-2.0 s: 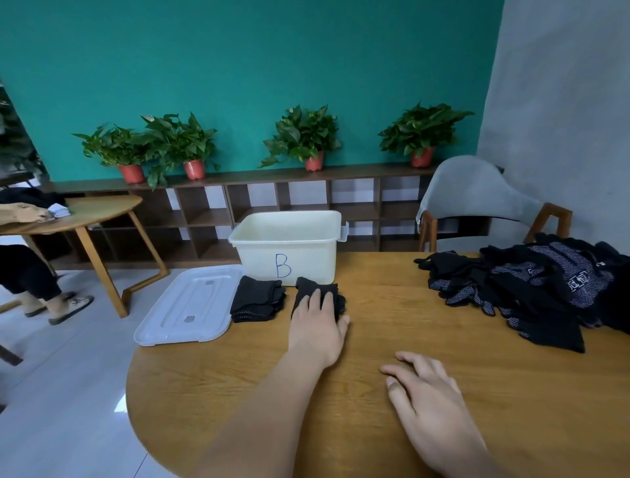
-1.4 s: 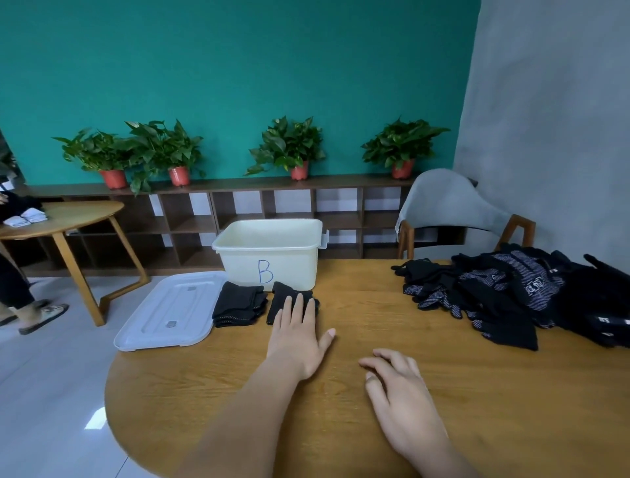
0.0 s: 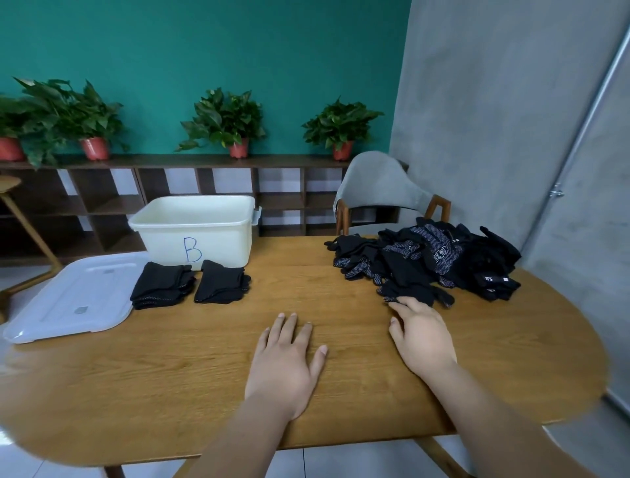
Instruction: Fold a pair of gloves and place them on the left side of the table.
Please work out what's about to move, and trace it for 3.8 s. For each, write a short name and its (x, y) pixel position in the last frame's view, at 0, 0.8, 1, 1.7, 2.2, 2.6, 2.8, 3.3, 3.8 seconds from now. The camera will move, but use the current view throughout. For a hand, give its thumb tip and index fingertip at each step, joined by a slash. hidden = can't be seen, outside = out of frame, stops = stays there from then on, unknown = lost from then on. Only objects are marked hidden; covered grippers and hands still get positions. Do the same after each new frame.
black dotted glove: (415, 293) (387, 333) (378, 334) (368, 346) (368, 346) (341, 350) (315, 344) (274, 357) (274, 362)
black dotted glove: hidden (387, 297) (387, 297) (348, 265) (375, 319) (370, 327) (382, 326) (350, 341) (350, 335)
left hand: (324, 342)/(310, 316) (321, 341)/(309, 316) (321, 342)/(309, 320) (320, 346)/(315, 329) (340, 362)/(341, 342) (345, 367)/(339, 357) (321, 359)/(312, 361) (317, 380)/(305, 340) (321, 390)/(316, 351)
right hand: (396, 317)/(393, 303) (432, 309)/(422, 298) (383, 352)/(384, 345) (382, 239)/(375, 239) (398, 348)/(394, 337) (395, 348)/(389, 343) (397, 345)/(397, 345) (336, 370)/(335, 339) (341, 362)/(336, 334)

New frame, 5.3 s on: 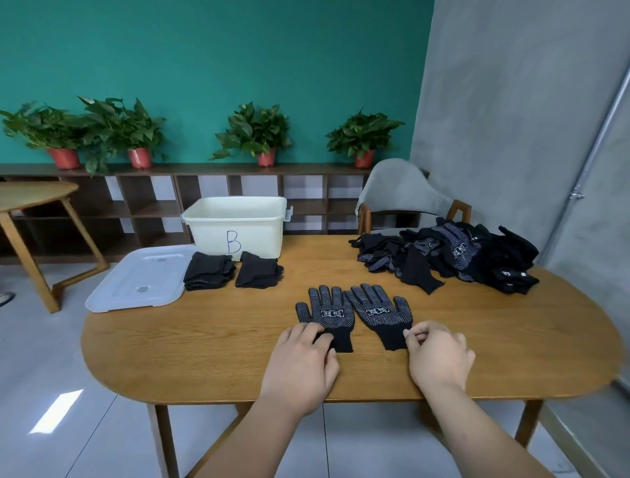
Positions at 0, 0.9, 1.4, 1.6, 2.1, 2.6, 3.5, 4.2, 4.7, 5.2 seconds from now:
black dotted glove: (330, 316) (330, 316) (330, 316) (330, 316) (308, 315) (327, 319) (325, 309) (330, 318) (333, 321) (336, 321)
black dotted glove: (382, 314) (392, 319) (399, 307) (374, 275) (344, 307) (342, 313) (339, 308) (340, 318) stops
left hand: (332, 348)/(330, 339) (334, 347)/(332, 334) (333, 353)/(336, 344) (334, 354)/(337, 344) (335, 353)/(338, 344) (335, 353)/(339, 344) (336, 354)/(338, 341) (338, 346)/(332, 321) (326, 347)/(329, 350) (334, 352)/(335, 341)
right hand: (409, 330)/(412, 335) (417, 324)/(416, 317) (401, 258)/(385, 233) (383, 238)/(371, 221) (348, 335)/(335, 322) (352, 349)/(337, 337) (327, 317)/(335, 296) (352, 347)/(352, 328) (351, 355)/(350, 343) (358, 352)/(357, 347)

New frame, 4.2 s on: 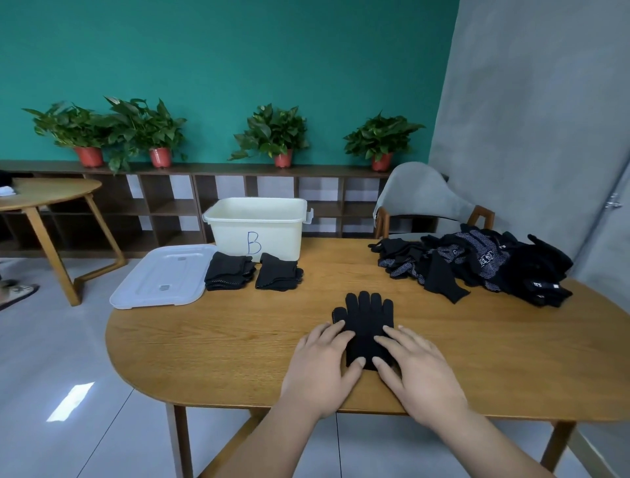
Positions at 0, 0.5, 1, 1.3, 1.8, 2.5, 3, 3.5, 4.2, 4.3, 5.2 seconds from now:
black dotted glove: (364, 328) (367, 331) (369, 331) (370, 335) (377, 337) (389, 346) (381, 343) (380, 343) (350, 330) (344, 328) (299, 317)
black dotted glove: (365, 326) (366, 328) (368, 328) (368, 332) (376, 334) (389, 345) (380, 342) (379, 341) (350, 329) (344, 328) (299, 316)
left hand: (363, 355)/(356, 328) (350, 356)/(354, 359) (360, 361)/(359, 350) (367, 368)/(364, 341) (358, 352)/(356, 333) (359, 360)/(366, 340) (371, 376)/(370, 345) (380, 382)/(383, 353) (326, 334)/(327, 316) (317, 332)/(319, 315) (279, 318)/(286, 306)
right hand: (378, 357)/(376, 336) (376, 366)/(375, 353) (383, 363)/(382, 357) (387, 358)/(386, 355) (393, 353)/(390, 343) (405, 335)/(414, 331) (388, 342)/(392, 317) (398, 341)/(388, 328) (370, 354)/(360, 327) (367, 354)/(354, 325) (343, 330)/(333, 296)

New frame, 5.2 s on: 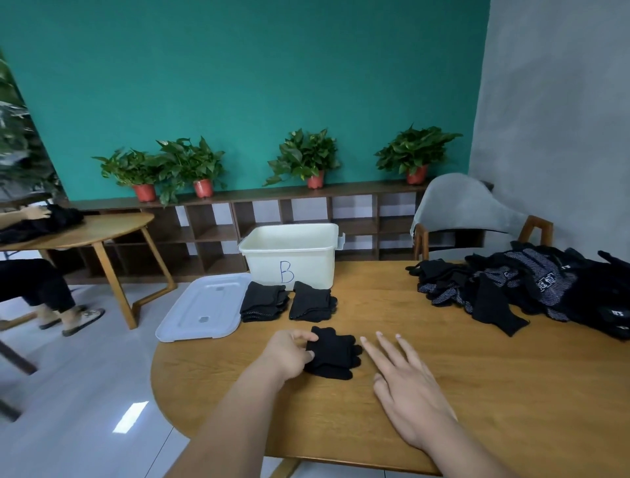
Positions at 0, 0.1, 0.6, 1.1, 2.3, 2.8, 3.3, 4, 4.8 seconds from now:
black dotted glove: (332, 354) (327, 354) (321, 284) (315, 297) stops
black dotted glove: (332, 352) (327, 352) (322, 282) (315, 294) stops
black dotted glove: (495, 306) (495, 306) (495, 306) (495, 306) (495, 306) (495, 306) (499, 327) (466, 323) (453, 299)
left hand: (311, 353)/(319, 340) (305, 350)/(317, 339) (307, 274)/(317, 265) (294, 298)/(295, 284) (403, 356)/(384, 324) (415, 361)/(406, 333) (412, 362)/(407, 336) (411, 363)/(406, 339) (409, 363)/(402, 335)
right hand: (379, 370)/(366, 332) (378, 370)/(366, 334) (376, 368)/(366, 338) (375, 391)/(372, 375) (421, 349)/(415, 325) (478, 330)/(498, 315) (503, 352)/(524, 350) (483, 330)/(469, 315) (469, 309)/(453, 296)

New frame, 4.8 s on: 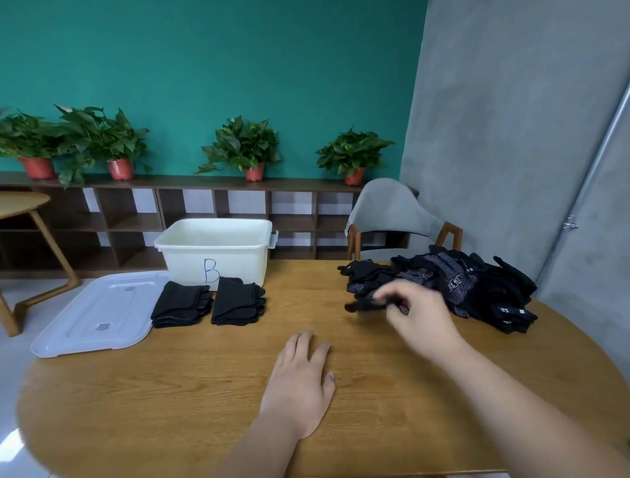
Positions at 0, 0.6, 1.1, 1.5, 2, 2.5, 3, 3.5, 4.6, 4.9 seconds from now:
black dotted glove: (376, 302) (377, 335) (389, 352) (389, 352) (389, 352) (389, 352) (389, 352) (389, 352) (394, 342) (396, 341)
black dotted glove: hidden hidden hidden (366, 271) (366, 271) (364, 269) (399, 274) (394, 278) (326, 336) (328, 339)
left hand: (333, 366)/(328, 338) (332, 367)/(328, 340) (335, 365)/(332, 335) (334, 365)/(329, 334) (335, 365)/(329, 335) (334, 364)/(327, 335) (332, 363)/(326, 334) (331, 363)/(325, 333) (319, 358)/(313, 327) (331, 363)/(327, 349)
right hand: (390, 311)/(376, 299) (366, 354)/(361, 337) (375, 301)/(378, 286) (367, 289)/(374, 283) (360, 294)/(366, 283) (378, 271)/(377, 262) (427, 277)/(421, 263) (400, 258)/(401, 242) (355, 355)/(354, 338) (370, 348)/(369, 345)

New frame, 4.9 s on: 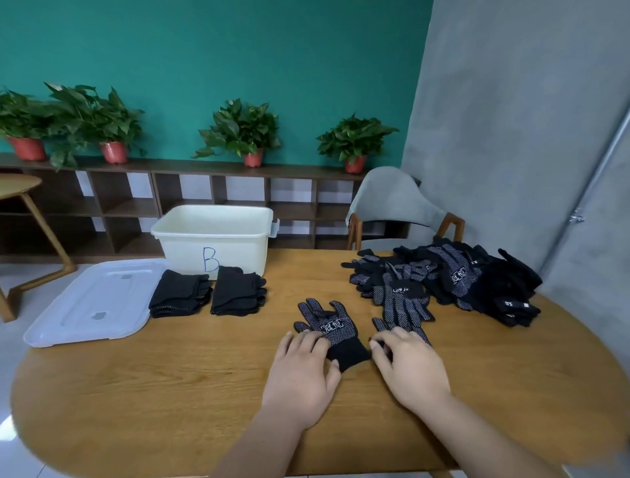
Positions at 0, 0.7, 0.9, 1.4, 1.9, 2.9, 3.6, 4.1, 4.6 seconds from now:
black dotted glove: (402, 335) (409, 357) (409, 357) (409, 357) (409, 357) (409, 357) (409, 357) (390, 343) (436, 354)
black dotted glove: (403, 298) (399, 293) (398, 293) (449, 338) stops
black dotted glove: hidden hidden hidden (422, 278) (415, 292) (411, 292) (365, 268) (299, 345) (282, 333)
left hand: (335, 357)/(330, 342) (345, 362)/(333, 323) (345, 357)/(333, 321) (342, 358)/(332, 337) (347, 362)/(342, 334) (339, 358)/(333, 345) (286, 327)/(294, 315) (308, 367)/(307, 346) (297, 362)/(287, 357)
right hand: (375, 342)/(373, 338) (393, 301)/(396, 281) (399, 299)/(403, 289) (429, 292)/(440, 301) (427, 266)/(440, 256) (414, 276)/(419, 268) (360, 232)/(369, 242) (383, 349)/(387, 330) (326, 352)/(324, 334)

